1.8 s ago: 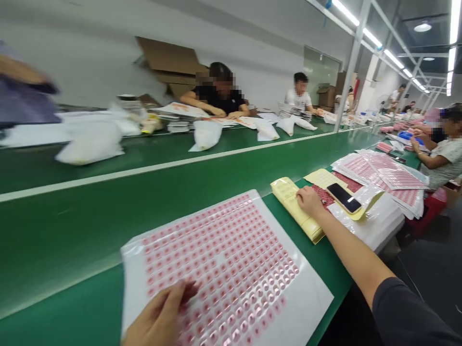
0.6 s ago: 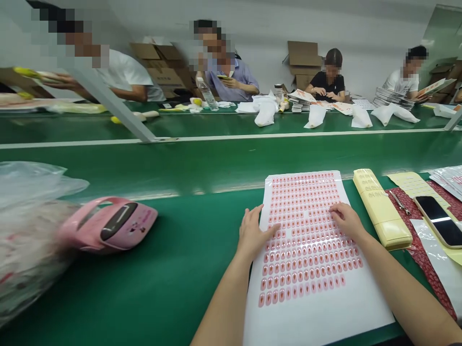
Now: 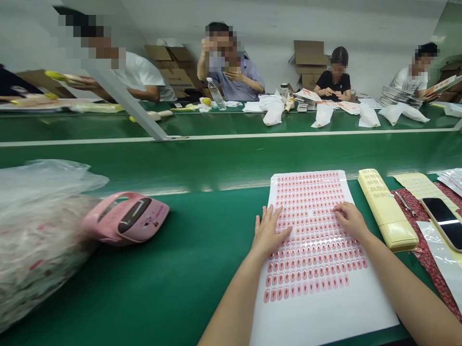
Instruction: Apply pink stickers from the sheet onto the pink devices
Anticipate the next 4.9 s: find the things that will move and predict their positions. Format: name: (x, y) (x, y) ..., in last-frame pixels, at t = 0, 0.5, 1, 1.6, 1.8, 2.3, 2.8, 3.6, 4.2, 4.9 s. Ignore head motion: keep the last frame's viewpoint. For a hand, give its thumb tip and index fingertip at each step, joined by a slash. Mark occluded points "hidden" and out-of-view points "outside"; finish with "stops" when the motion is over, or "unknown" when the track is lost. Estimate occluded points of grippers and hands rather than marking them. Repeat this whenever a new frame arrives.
left hand: (288, 227)/(282, 209) (285, 229)/(284, 211) (283, 232)/(283, 211) (282, 230)/(282, 211) (283, 228)/(282, 210) (282, 233)/(281, 211) (280, 236)/(282, 211) (277, 237)/(283, 211) (284, 236)/(286, 214) (290, 245)/(295, 215)

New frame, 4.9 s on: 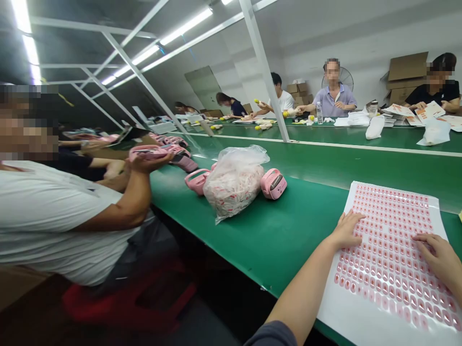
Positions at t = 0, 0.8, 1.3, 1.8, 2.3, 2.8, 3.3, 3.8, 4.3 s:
left hand: (358, 242)/(367, 218) (358, 229)/(362, 216) (362, 235)/(362, 215) (355, 227)/(360, 213) unknown

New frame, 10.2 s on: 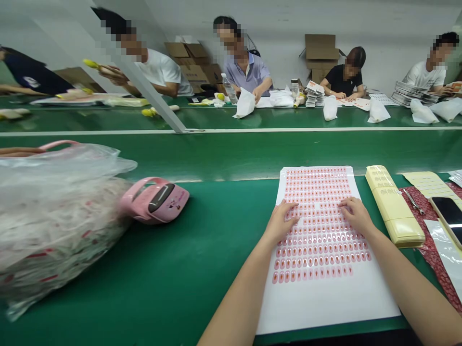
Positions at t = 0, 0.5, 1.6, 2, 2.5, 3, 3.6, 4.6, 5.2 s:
left hand: (296, 218)/(298, 205) (297, 219)/(299, 206) (292, 215)/(299, 210) (306, 230)/(318, 226) (310, 231)/(321, 225) (305, 229)/(315, 226) (299, 228)/(309, 225) (296, 224)/(305, 225) (295, 224)/(304, 226)

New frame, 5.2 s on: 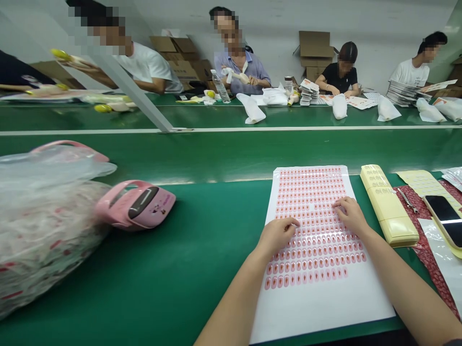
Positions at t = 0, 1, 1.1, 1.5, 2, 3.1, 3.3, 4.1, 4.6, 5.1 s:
left hand: (289, 226)/(299, 228) (288, 225)/(298, 226) (288, 225)/(298, 227) (288, 226)/(298, 227) (288, 227)/(298, 227) (292, 227)/(298, 227) (288, 222)/(293, 218) (293, 220)/(295, 221) (292, 225)/(295, 222) (298, 223)/(296, 224)

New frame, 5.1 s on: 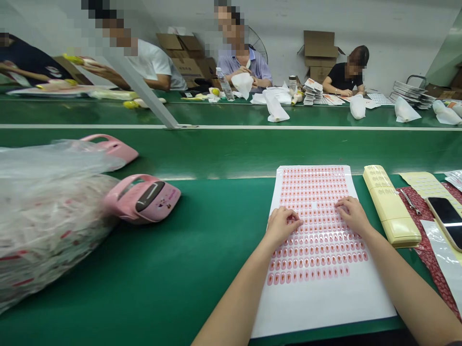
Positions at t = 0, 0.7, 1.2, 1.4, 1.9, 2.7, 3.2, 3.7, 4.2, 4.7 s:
left hand: (300, 221)/(298, 222) (301, 220)/(297, 223) (301, 218)/(297, 222) (303, 223)/(296, 224) (300, 218)/(294, 220) (298, 209)/(292, 219) stops
right hand: (339, 208)/(334, 208) (339, 208)/(334, 208) (339, 208)/(335, 209) (339, 208)/(335, 209) (339, 208)/(334, 208) (329, 229)/(323, 224) (315, 302)/(294, 289) (317, 298)/(295, 289) stops

